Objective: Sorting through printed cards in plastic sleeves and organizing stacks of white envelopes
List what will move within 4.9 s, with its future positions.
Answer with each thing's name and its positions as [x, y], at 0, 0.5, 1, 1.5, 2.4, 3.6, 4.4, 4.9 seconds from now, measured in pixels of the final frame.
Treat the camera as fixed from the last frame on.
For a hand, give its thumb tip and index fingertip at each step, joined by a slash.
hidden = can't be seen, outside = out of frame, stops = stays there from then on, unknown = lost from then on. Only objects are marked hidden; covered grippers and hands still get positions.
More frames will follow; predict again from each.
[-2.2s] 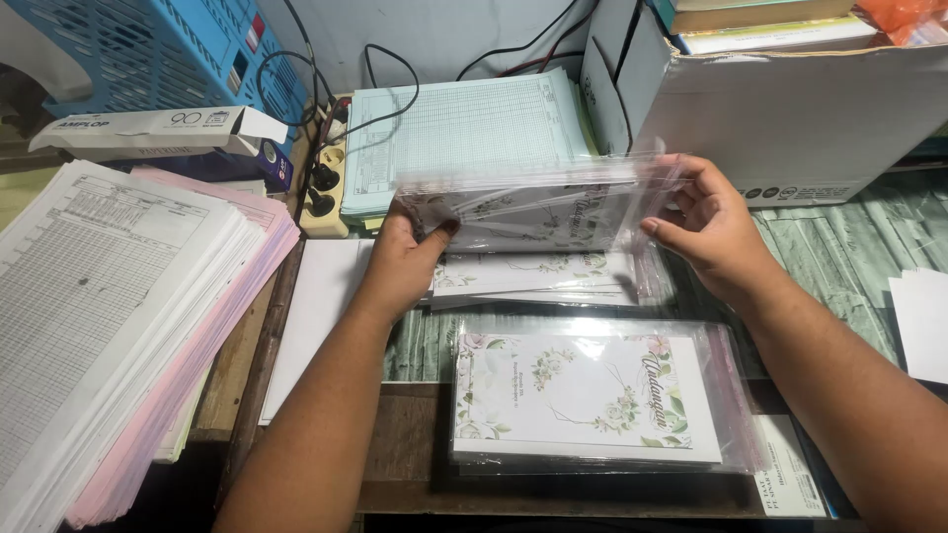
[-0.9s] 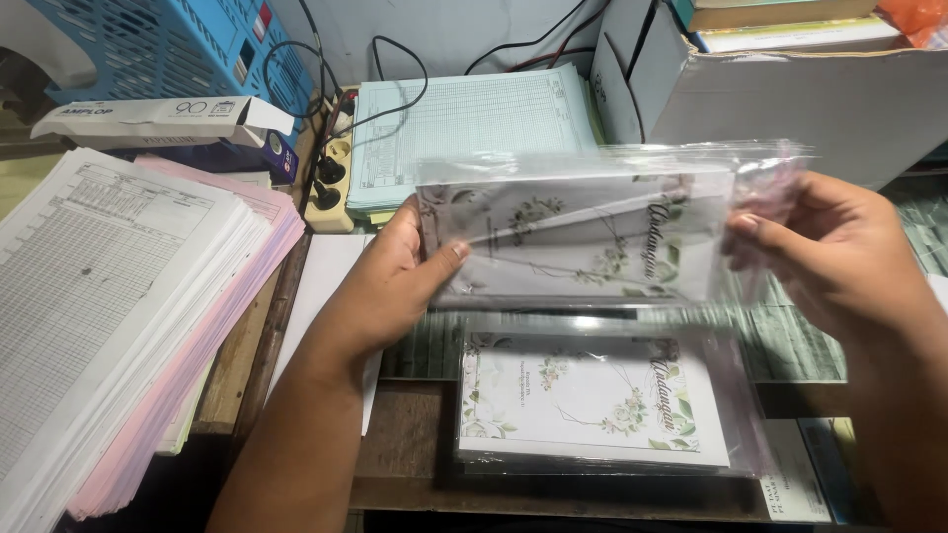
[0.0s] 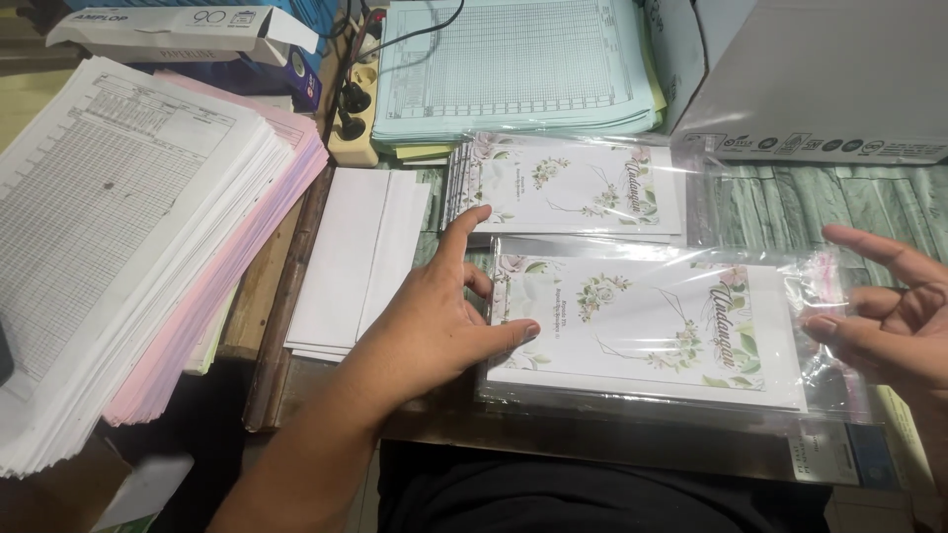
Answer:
bundle of floral cards in plastic sleeves: [652, 326] [638, 333] stops
bundle of floral cards in plastic sleeves: [575, 187] [575, 187] [575, 187] [575, 187] [575, 187] [589, 180] [607, 145] [612, 154]
left hand: [535, 331]/[487, 211] [530, 337]/[490, 236] [552, 323]/[526, 244] [623, 404]/[643, 298] [618, 338]/[613, 219] [501, 235]/[503, 201] [504, 168]/[506, 156] [510, 172]/[511, 148]
right hand: [812, 327]/[827, 229] [797, 349]/[798, 252] [845, 299]/[902, 209] [634, 415]/[646, 288] [759, 269]/[739, 182] [740, 175]/[727, 172] [809, 136]/[752, 184] [744, 127]/[686, 158]

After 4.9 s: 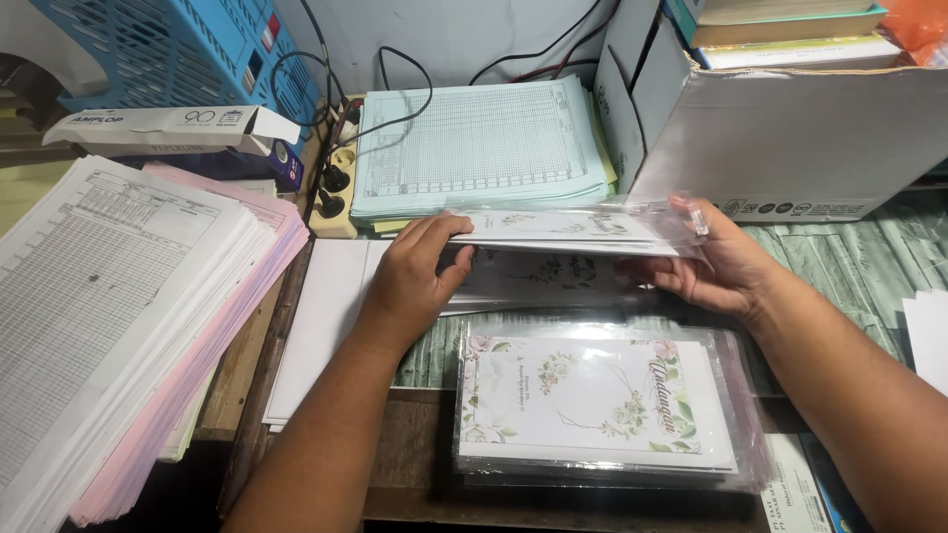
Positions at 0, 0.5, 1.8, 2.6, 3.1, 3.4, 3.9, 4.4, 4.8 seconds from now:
bundle of floral cards in plastic sleeves: [563, 230] [554, 237] [537, 212] [536, 219] stops
left hand: [471, 249]/[471, 228] [475, 268]/[446, 208] [447, 228]/[440, 190] [450, 233]/[434, 191] [460, 229]/[450, 196] [464, 230]/[446, 190] [460, 228]/[447, 195] [458, 228]/[451, 200] [450, 222]/[439, 193]
right hand: [681, 198]/[636, 224] [698, 167]/[624, 223] [632, 209]/[641, 187] [653, 203]/[657, 185] [637, 210]/[642, 195] [644, 207]/[650, 201] [677, 196]/[684, 182] [652, 227]/[667, 169] [652, 208]/[658, 206]

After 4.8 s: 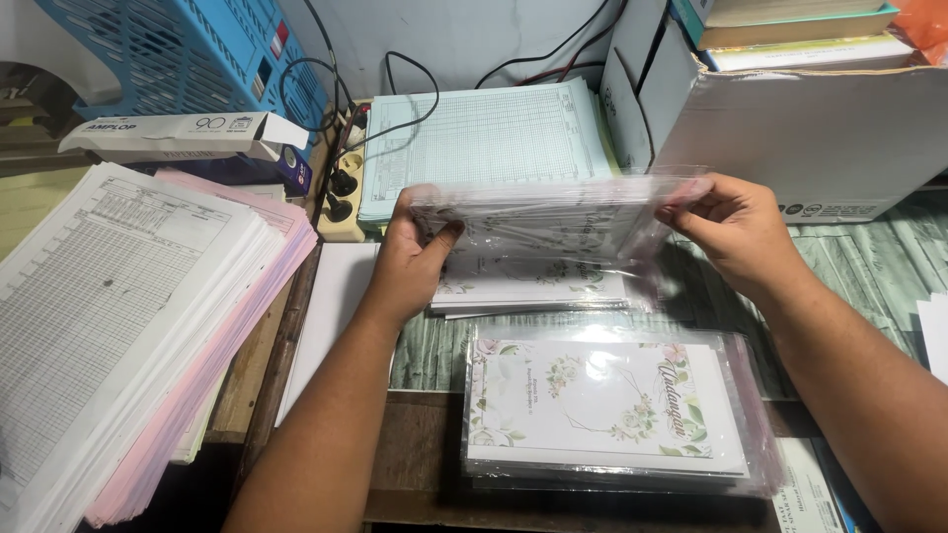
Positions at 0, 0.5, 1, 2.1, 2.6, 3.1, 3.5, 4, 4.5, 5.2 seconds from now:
bundle of floral cards in plastic sleeves: [539, 221] [537, 222] [588, 250] [613, 391] [610, 393] stops
bundle of floral cards in plastic sleeves: [538, 280] [538, 280] [538, 280] [538, 280] [538, 280] [538, 280] [538, 264] [535, 262] [547, 267] [550, 235]
left hand: [458, 226]/[447, 197] [455, 238]/[455, 219] [471, 268]/[467, 226] [507, 402]/[447, 283] [506, 409]/[477, 327] [466, 285]/[449, 294] [465, 277]/[428, 244] [457, 277]/[423, 236] [460, 271]/[458, 234] [480, 268]/[451, 209]
right hand: [660, 211]/[667, 208] [653, 216]/[656, 211] [768, 225]/[786, 185] [766, 393]/[742, 313] [763, 381]/[735, 319] [777, 277]/[773, 265] [658, 255]/[653, 232] [654, 265]/[647, 240] [678, 242]/[701, 192] [661, 235]/[659, 213]

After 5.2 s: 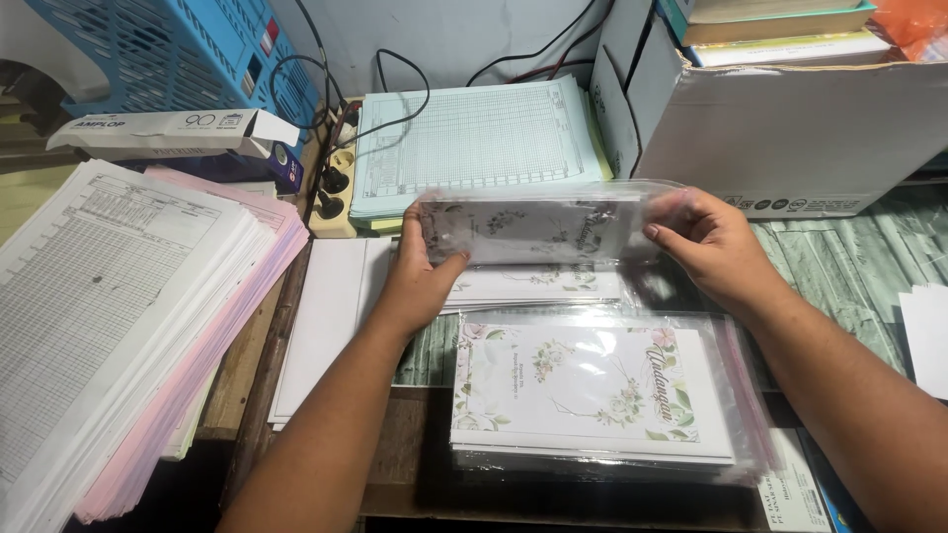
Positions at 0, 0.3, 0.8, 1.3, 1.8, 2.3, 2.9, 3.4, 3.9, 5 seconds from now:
bundle of floral cards in plastic sleeves: [536, 231] [535, 225] [542, 224] [544, 224] [545, 225] [544, 224] [573, 233] [602, 364] [597, 380] [596, 386]
bundle of floral cards in plastic sleeves: [533, 283] [533, 283] [533, 283] [533, 283] [533, 283] [533, 283] [533, 283] [533, 283] [533, 283] [531, 261]
left hand: [469, 264]/[440, 206] [450, 235]/[450, 223] [456, 250]/[448, 204] [482, 260]/[449, 221] [462, 245]/[453, 223] [458, 248]/[452, 215] [448, 246]/[442, 197] [485, 369]/[458, 291] [484, 384]/[458, 310] [461, 267]/[423, 240]
right hand: [647, 231]/[646, 210] [658, 214]/[660, 196] [646, 218]/[645, 208] [642, 216]/[645, 207] [649, 218]/[649, 203] [651, 221]/[650, 213] [743, 220]/[756, 196] [765, 357]/[748, 271] [754, 371]/[724, 310] [640, 268]/[633, 246]

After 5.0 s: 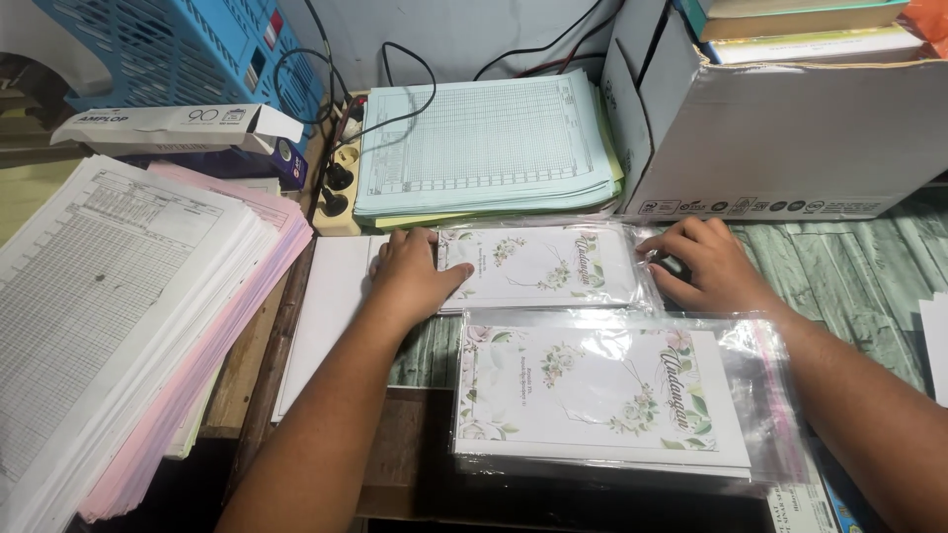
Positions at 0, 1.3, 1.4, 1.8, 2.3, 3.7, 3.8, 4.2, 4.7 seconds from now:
bundle of floral cards in plastic sleeves: [539, 266] [576, 241] [576, 240] [580, 255] [582, 266] [577, 252] [574, 253] [588, 239] [585, 242]
left hand: [467, 269]/[429, 240] [481, 244]/[488, 225] [480, 241]/[480, 212] [454, 231]/[466, 219] [464, 262]/[432, 235] [501, 260]/[486, 219] [496, 256]/[488, 222] [500, 264]/[496, 226] [494, 250]/[490, 225]
right hand: [650, 270]/[644, 248] [688, 242]/[688, 227] [688, 238]/[690, 223] [687, 240]/[688, 228] [683, 252]/[681, 238] [693, 233]/[699, 218] [692, 234]/[700, 220] [687, 241]/[699, 224] [696, 238]/[706, 225]

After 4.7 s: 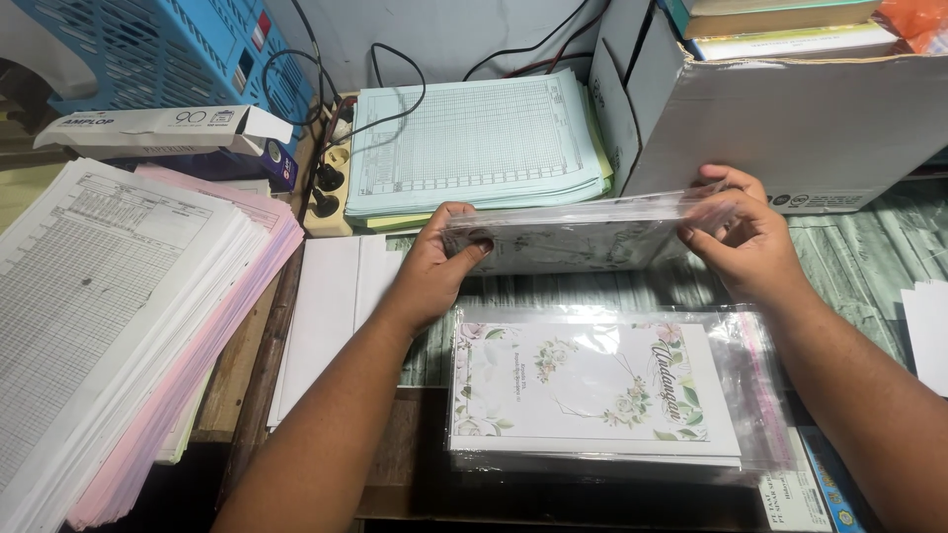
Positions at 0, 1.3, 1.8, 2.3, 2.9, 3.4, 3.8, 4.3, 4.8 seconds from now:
bundle of floral cards in plastic sleeves: [575, 237] [573, 252] [566, 235] [568, 236] [570, 240] [570, 240] [571, 241] [606, 233] [639, 265]
left hand: [485, 248]/[481, 224] [451, 283]/[478, 268] [483, 255]/[456, 199] [474, 244]/[471, 206] [480, 258]/[478, 209] [489, 247]/[483, 218] [488, 254]/[494, 230] [464, 245]/[474, 267] [461, 276]/[471, 274]
right hand: [683, 234]/[694, 220] [680, 258]/[693, 260] [675, 249]/[683, 198] [687, 225]/[695, 224] [682, 243]/[695, 224] [674, 243]/[672, 223] [678, 246]/[676, 235] [807, 269]/[784, 249] [901, 282]/[852, 274]

